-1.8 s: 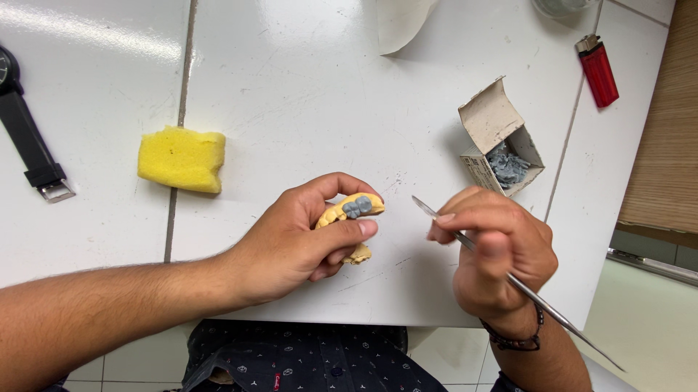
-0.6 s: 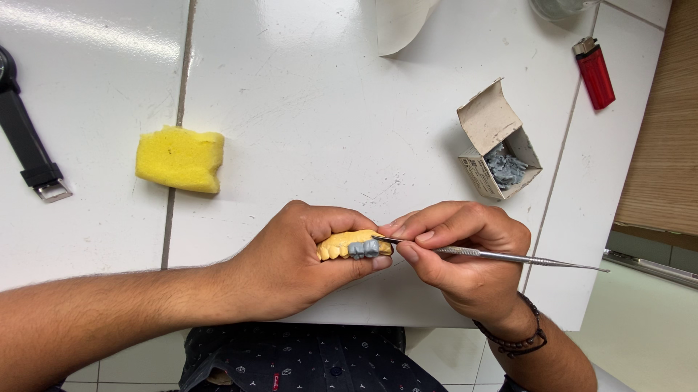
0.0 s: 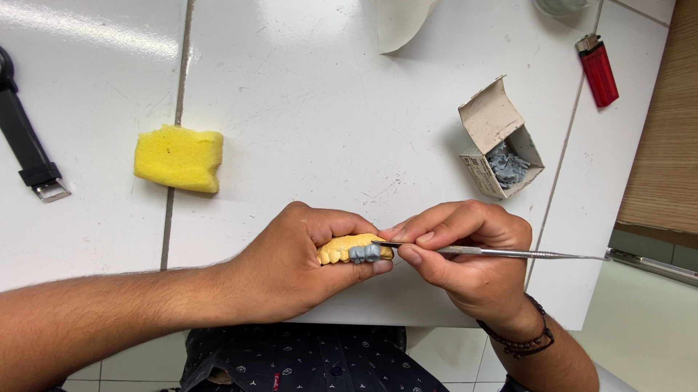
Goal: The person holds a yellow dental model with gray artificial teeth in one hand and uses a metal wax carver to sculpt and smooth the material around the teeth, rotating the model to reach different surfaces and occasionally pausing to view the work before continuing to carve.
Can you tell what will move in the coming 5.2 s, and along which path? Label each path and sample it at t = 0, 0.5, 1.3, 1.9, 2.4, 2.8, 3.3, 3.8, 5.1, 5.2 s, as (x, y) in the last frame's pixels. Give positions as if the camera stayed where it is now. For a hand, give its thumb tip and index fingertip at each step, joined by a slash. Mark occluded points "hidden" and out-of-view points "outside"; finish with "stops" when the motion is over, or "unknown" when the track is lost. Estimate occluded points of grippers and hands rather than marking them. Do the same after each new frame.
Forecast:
metal wax carver: (489, 252) (496, 265) (478, 283) (478, 277) (478, 284) (474, 294) (475, 283) (476, 281) stops
left hand: (380, 274)/(385, 263) (383, 270)/(385, 262) (376, 259)/(376, 256) (375, 258)/(375, 253) stops
right hand: (410, 249)/(428, 247) (412, 249)/(434, 245) (399, 258)/(416, 256) (401, 254)/(417, 251) (401, 263)/(418, 259) (396, 268)/(415, 266) (398, 258)/(415, 254) stops

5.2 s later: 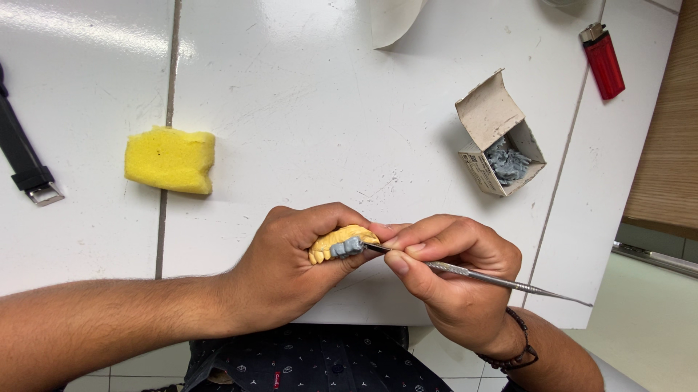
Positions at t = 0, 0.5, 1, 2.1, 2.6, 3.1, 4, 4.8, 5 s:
metal wax carver: (478, 275) (480, 269) (476, 268) (530, 243) (475, 302) (555, 293) (500, 258) (486, 273) (483, 273)
left hand: (372, 256)/(377, 247) (373, 255)/(376, 249) (374, 252)/(378, 243) (371, 249)/(378, 240) (378, 264)/(384, 255) (378, 263)/(387, 252) (383, 276)/(385, 255) (383, 271)/(391, 247) (381, 274)/(387, 250)
right hand: (397, 256)/(414, 255) (402, 251)/(419, 250) (398, 248)/(412, 250) (449, 208)/(456, 205) (409, 229)/(374, 217) (485, 239)/(434, 231) (414, 241)/(428, 238) (405, 254)/(421, 251) (407, 258)/(421, 255)

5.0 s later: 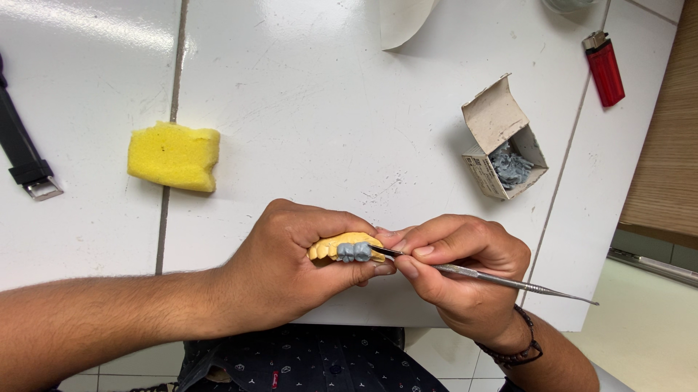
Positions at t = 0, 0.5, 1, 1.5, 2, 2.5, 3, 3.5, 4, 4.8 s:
metal wax carver: (482, 275) (483, 277) (483, 275) (483, 277) (482, 269) (479, 264) (481, 261) (487, 269) stops

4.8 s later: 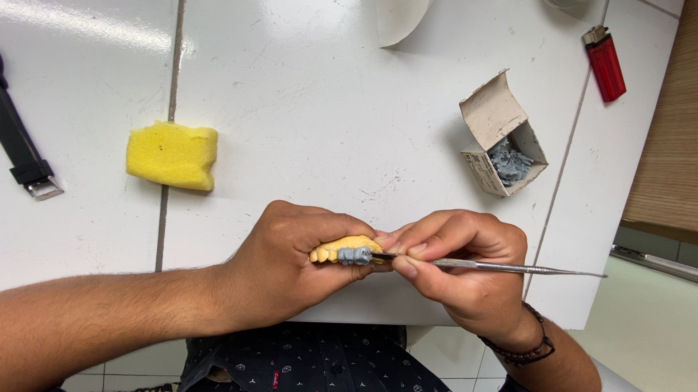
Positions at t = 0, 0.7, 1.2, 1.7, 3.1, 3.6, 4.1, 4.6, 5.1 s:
yellow dental model with gray teeth: (347, 250) (340, 243) (339, 217) (342, 272) (341, 230) (340, 228) (346, 217) (349, 199) (381, 172)
metal wax carver: (486, 267) (455, 309) (442, 303) (538, 316) (490, 288) (490, 295) (538, 257) (557, 249) (478, 220)
left hand: (376, 274)/(383, 246) (363, 250)/(372, 215) (361, 228)/(367, 197) (368, 287)/(378, 259) (370, 271)/(366, 249) (371, 270)/(368, 251) (375, 249)/(383, 220) (348, 186)/(389, 175) (378, 139)/(408, 164)
right hand: (404, 261)/(420, 258) (413, 244)/(369, 229) (410, 239)/(375, 215) (523, 254)/(454, 209) (399, 251)/(421, 250) (398, 260)/(419, 257) (459, 208)/(451, 199) (548, 200)/(439, 206) (401, 189)/(424, 166)

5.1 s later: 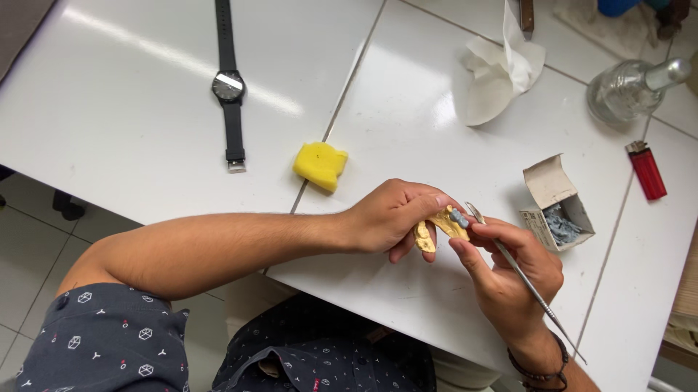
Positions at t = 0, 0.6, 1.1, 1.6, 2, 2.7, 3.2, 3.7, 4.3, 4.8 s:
yellow dental model with gray teeth: (442, 223) (453, 236) (444, 224) (446, 208) (444, 212) (404, 243) stops
metal wax carver: (526, 283) (556, 277) (563, 272) (541, 262) (542, 269) (526, 317) (514, 323) (514, 320) stops
left hand: (446, 194)/(466, 223) (450, 300)/(486, 214) (454, 267)/(474, 212) (458, 248)/(461, 220) (444, 254)/(453, 214) (409, 293)/(415, 236) (412, 293)/(407, 238) stops
right hand: (457, 242)/(480, 226) (489, 233)/(505, 225) (528, 226)/(516, 215) (507, 228)/(500, 207) (498, 232)/(495, 221) (451, 260)/(466, 254) (442, 262)/(458, 260) stops

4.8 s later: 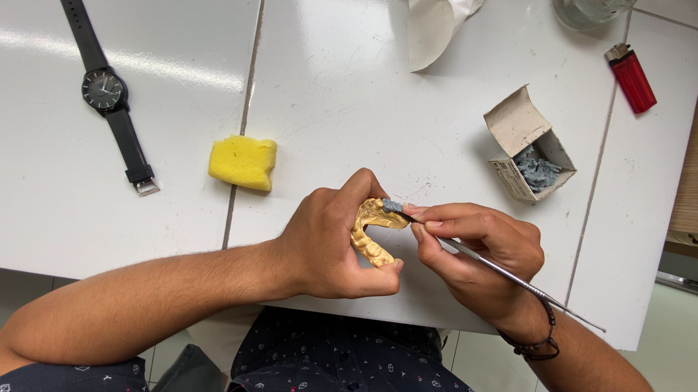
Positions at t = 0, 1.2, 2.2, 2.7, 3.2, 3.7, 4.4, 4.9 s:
yellow dental model with gray teeth: (373, 221) (368, 213) (370, 285) (373, 259) (373, 253) (373, 246) (374, 244) (381, 251)
metal wax carver: (502, 271) (543, 264) (529, 291) (512, 299) (512, 298) (535, 300) (536, 295) (506, 313)
left hand: (392, 266)/(373, 214) (388, 262)/(385, 194) (387, 341)/(393, 266) (394, 304)/(385, 240) (393, 298)/(386, 238) (395, 301)/(394, 237) (420, 304)/(396, 213) (410, 302)/(418, 225)
right hand: (418, 226)/(434, 223) (487, 213)/(442, 189) (448, 262)/(461, 257) (423, 261)/(446, 256) (419, 259)/(440, 254) (454, 246)/(479, 241) (453, 243)/(460, 231) (414, 258)/(432, 249)

